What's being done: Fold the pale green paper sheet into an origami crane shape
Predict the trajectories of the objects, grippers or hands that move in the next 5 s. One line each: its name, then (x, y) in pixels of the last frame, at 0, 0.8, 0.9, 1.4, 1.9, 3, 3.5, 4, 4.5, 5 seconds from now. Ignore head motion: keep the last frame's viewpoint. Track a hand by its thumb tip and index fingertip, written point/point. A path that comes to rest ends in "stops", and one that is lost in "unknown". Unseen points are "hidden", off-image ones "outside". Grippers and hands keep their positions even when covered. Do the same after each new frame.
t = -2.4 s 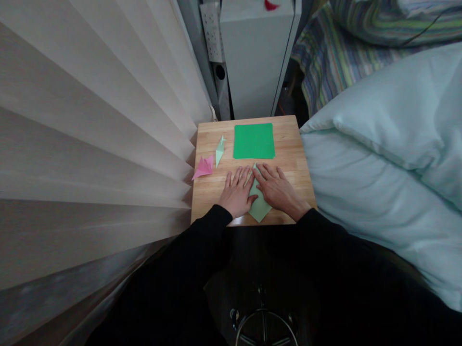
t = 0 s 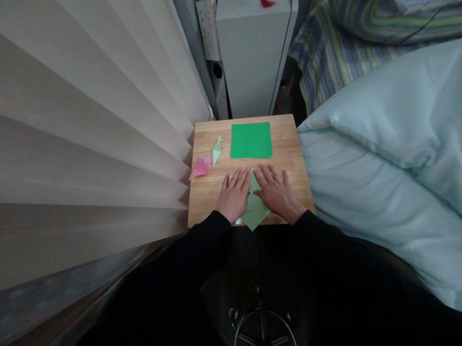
left hand: (248, 192)/(252, 173) (254, 198)/(258, 180) stops
right hand: (257, 189)/(254, 172) (260, 175)/(264, 181) (260, 174)/(264, 181) (257, 176)/(263, 181) (257, 172)/(264, 182) (258, 185)/(262, 188) (255, 177)/(260, 185) (262, 175)/(257, 169) (259, 177)/(262, 176) (261, 175)/(264, 175)

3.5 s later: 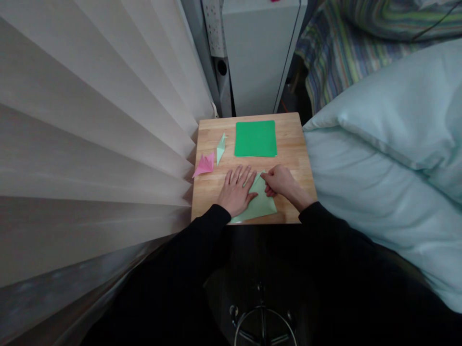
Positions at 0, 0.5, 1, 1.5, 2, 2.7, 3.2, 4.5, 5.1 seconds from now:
right hand: (259, 176)/(263, 183) (265, 174)/(261, 168) (263, 176)/(265, 175) (265, 174)/(267, 174) (271, 173)/(268, 173) (271, 173)/(269, 173) (263, 174)/(267, 173) (263, 176)/(264, 177) (262, 176)/(264, 176)

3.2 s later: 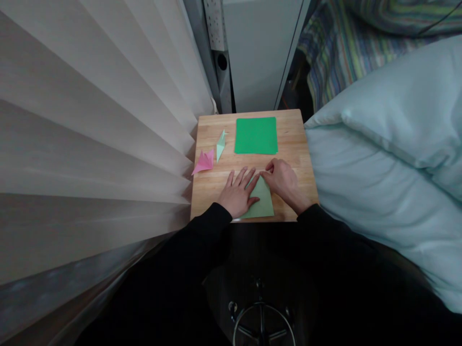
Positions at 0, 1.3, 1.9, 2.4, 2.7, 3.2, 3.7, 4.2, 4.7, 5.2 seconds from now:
pale green creased paper sheet: (261, 199) (261, 204) (261, 204) (259, 204) (259, 205) (259, 207) (259, 207) (258, 206) (257, 161) (257, 153)
right hand: (264, 172)/(267, 171) (263, 173)/(264, 174) (263, 173)/(265, 174) (263, 173)/(265, 174) (260, 174)/(261, 175) (260, 174)/(257, 167) (262, 174)/(257, 167) (261, 174)/(258, 168) (266, 161)/(272, 147) (275, 158)/(288, 149)

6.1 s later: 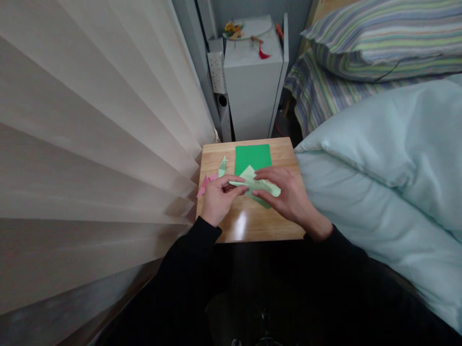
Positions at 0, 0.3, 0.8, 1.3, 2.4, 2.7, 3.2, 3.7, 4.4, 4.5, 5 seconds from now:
pale green creased paper sheet: (255, 185) (257, 208) (263, 232) (236, 272) (239, 250) (240, 249) (248, 237) (246, 238) (258, 243) (260, 243) (266, 204)
left hand: (249, 187)/(244, 183) (251, 193)/(245, 192) (254, 195)/(241, 190) (265, 221)/(258, 218) (272, 215)/(262, 219) (271, 214)/(265, 219) (269, 212)/(262, 213) (271, 214)/(262, 213) (265, 209)/(259, 209) (265, 209)/(259, 211) (257, 198)/(249, 200)
right hand: (255, 189)/(256, 183) (256, 199)/(258, 203) (255, 205)/(261, 213) (260, 210)/(263, 211) (259, 211)/(267, 211) (264, 204)/(268, 210) (259, 209)/(265, 210) (263, 208)/(265, 211) (260, 203)/(265, 207) (259, 203)/(264, 209) (257, 206)/(260, 207)

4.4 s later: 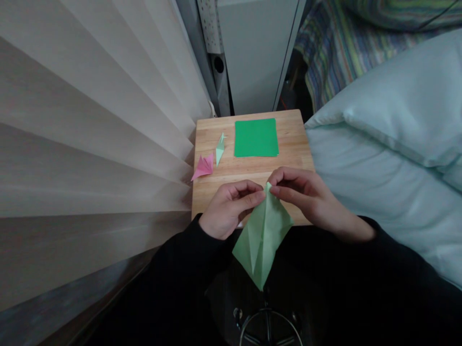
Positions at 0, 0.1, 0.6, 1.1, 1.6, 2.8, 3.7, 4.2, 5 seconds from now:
pale green creased paper sheet: (263, 236) (266, 237) (272, 190) (270, 197) (271, 201) (270, 205) (272, 213) (272, 212) (275, 216)
left hand: (273, 197)/(264, 196) (273, 197)/(264, 197) (262, 182)/(252, 185) (261, 187)/(253, 183) (261, 186)/(251, 189) (249, 175)/(248, 181) (259, 185)/(251, 185) (245, 175)/(246, 181) (253, 183)/(251, 186)
right hand: (266, 189)/(272, 194) (265, 189)/(271, 195) (261, 192)/(264, 193) (263, 192)/(270, 193) (261, 193)/(268, 201) (260, 196)/(264, 207) stops

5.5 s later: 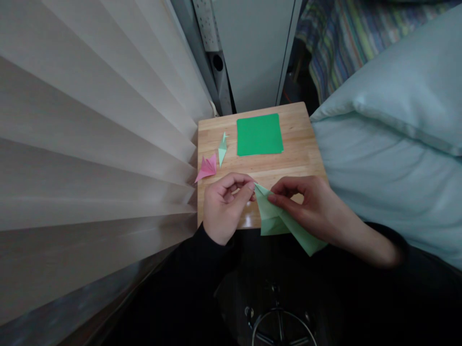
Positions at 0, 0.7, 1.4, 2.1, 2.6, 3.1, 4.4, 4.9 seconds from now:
pale green creased paper sheet: (283, 218) (282, 215) (285, 222) (289, 233) (290, 233) (293, 228) (288, 233) (293, 237)
left hand: (256, 183)/(256, 185) (254, 183)/(253, 186) (263, 189)/(260, 194) (267, 191)/(265, 196) (265, 192)/(262, 194) (267, 191)/(263, 196) (268, 193)/(269, 201) (270, 196)/(272, 199)
right hand: (267, 196)/(270, 206) (268, 198)/(270, 208) (264, 201)/(265, 208) (266, 199)/(268, 208) (260, 199)/(266, 208) (262, 199)/(265, 209) (268, 195)/(272, 215) (269, 195)/(272, 212)

